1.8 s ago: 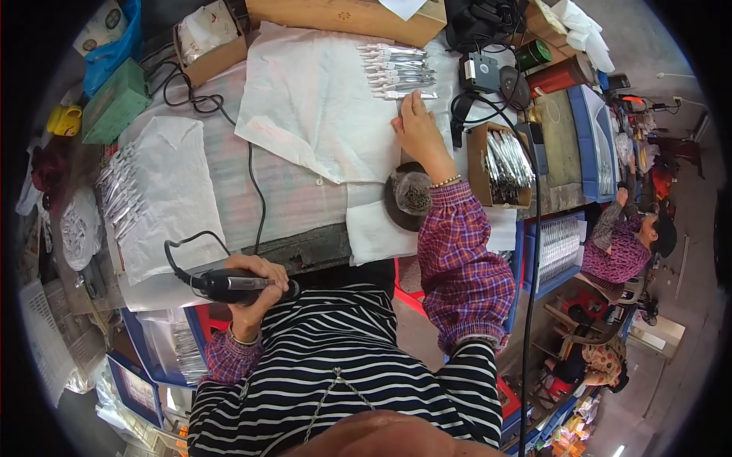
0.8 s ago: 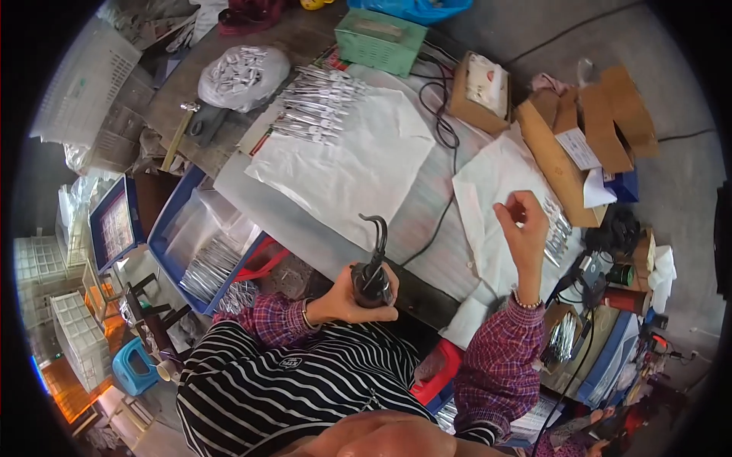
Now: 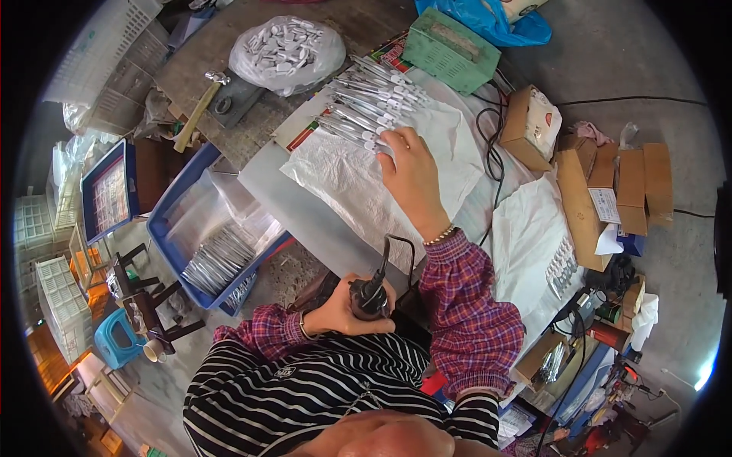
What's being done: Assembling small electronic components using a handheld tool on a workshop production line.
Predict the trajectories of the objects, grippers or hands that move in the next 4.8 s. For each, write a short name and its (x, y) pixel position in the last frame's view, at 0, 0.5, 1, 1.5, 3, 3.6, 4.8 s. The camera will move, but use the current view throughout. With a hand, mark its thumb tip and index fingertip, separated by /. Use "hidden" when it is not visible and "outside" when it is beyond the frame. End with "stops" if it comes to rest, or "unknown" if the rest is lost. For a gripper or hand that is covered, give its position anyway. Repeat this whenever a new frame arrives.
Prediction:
black corded electric screwdriver: (368, 297) (370, 299) (386, 310) (469, 340) (502, 406) (501, 403) (484, 405)
metal drawing compass with white head: (349, 135) (348, 133) (494, 321) (446, 347) (443, 341) (440, 338) (437, 339)
left hand: (394, 328)/(389, 311) (395, 329)/(391, 311) (405, 341)/(409, 321) (459, 363)/(470, 349) (479, 423)/(509, 409) (481, 423)/(505, 409) (473, 420)/(485, 418)
right hand: (379, 158)/(385, 142) (365, 150)/(378, 143) (498, 328)/(505, 316) (444, 354)/(443, 340) (445, 351)/(437, 348) (443, 351)/(433, 351) (442, 352)/(432, 356)

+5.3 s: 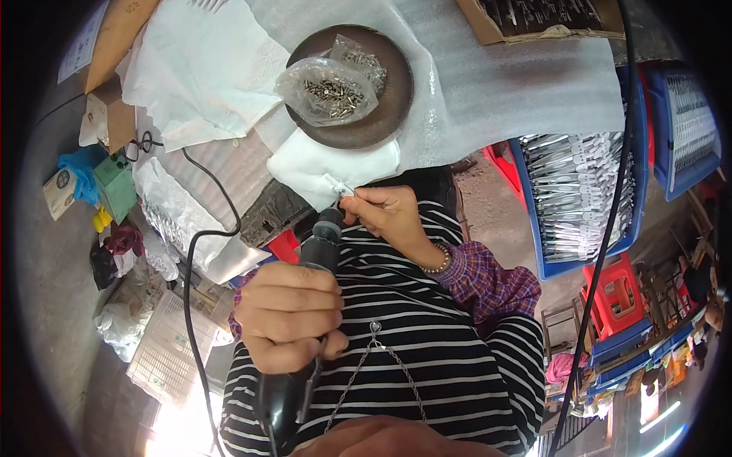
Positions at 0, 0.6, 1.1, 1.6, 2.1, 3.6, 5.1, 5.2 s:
black corded electric screwdriver: (300, 320) (289, 326) (281, 318) (315, 321) (290, 336) (219, 311) (223, 303) (223, 301)
metal drawing compass with white head: (341, 187) (341, 184) (340, 187) (339, 188) (340, 182) outside hidden hidden
metal drawing compass with white head: hidden hidden hidden hidden hidden hidden (211, 197) (243, 178)
left hand: (349, 331)/(308, 338) (341, 337)/(292, 340) (334, 336)/(287, 342) (366, 327)/(329, 339) (353, 329)/(309, 333) (247, 306)/(220, 297) (247, 302)/(229, 287) (248, 299)/(230, 283)
right hand: (345, 203)/(347, 218) (346, 200)/(343, 208) (345, 202)/(345, 216) (343, 204)/(345, 220) (347, 195)/(350, 214) outside/(167, 6) (193, 199)/(189, 179) (216, 184)/(212, 162)

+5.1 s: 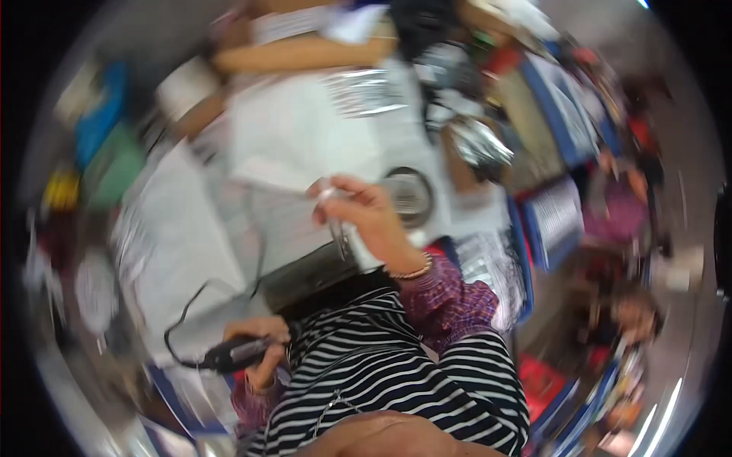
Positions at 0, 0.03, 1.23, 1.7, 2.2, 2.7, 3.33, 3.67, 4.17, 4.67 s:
black corded electric screwdriver: (240, 352) (246, 346) (297, 288) (298, 285) (300, 284) (304, 281) (326, 265) (327, 264) (326, 261) (318, 256)
metal drawing compass with white head: (335, 217) (359, 216) (345, 273) (345, 271) (343, 271) (345, 270) (361, 269) stops
left hand: (280, 348)/(256, 332) (285, 342)/(262, 326) (332, 295)/(313, 272) (333, 291)/(313, 270) (335, 289)/(318, 271) (340, 288)/(322, 269) (354, 277)/(339, 259) (355, 275)/(340, 256) (352, 271)/(341, 251) (343, 268)/(332, 248)
right hand: (320, 211)/(309, 201) (340, 211)/(328, 201) (350, 282)/(337, 271) (352, 280)/(341, 269) (351, 281)/(340, 270) (351, 280)/(340, 269) (364, 279)/(354, 267) stops

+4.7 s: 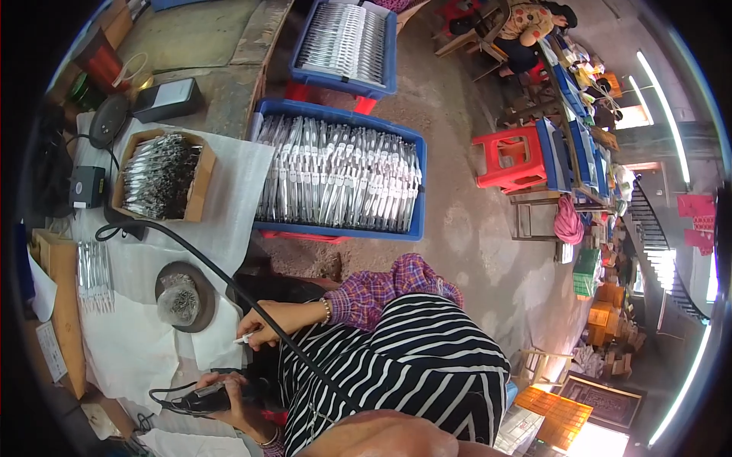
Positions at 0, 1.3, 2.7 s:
black corded electric screwdriver: (213, 398) (212, 392) (214, 382)
left hand: (230, 378)/(212, 376) (230, 371)/(214, 368) (231, 363)/(214, 360)

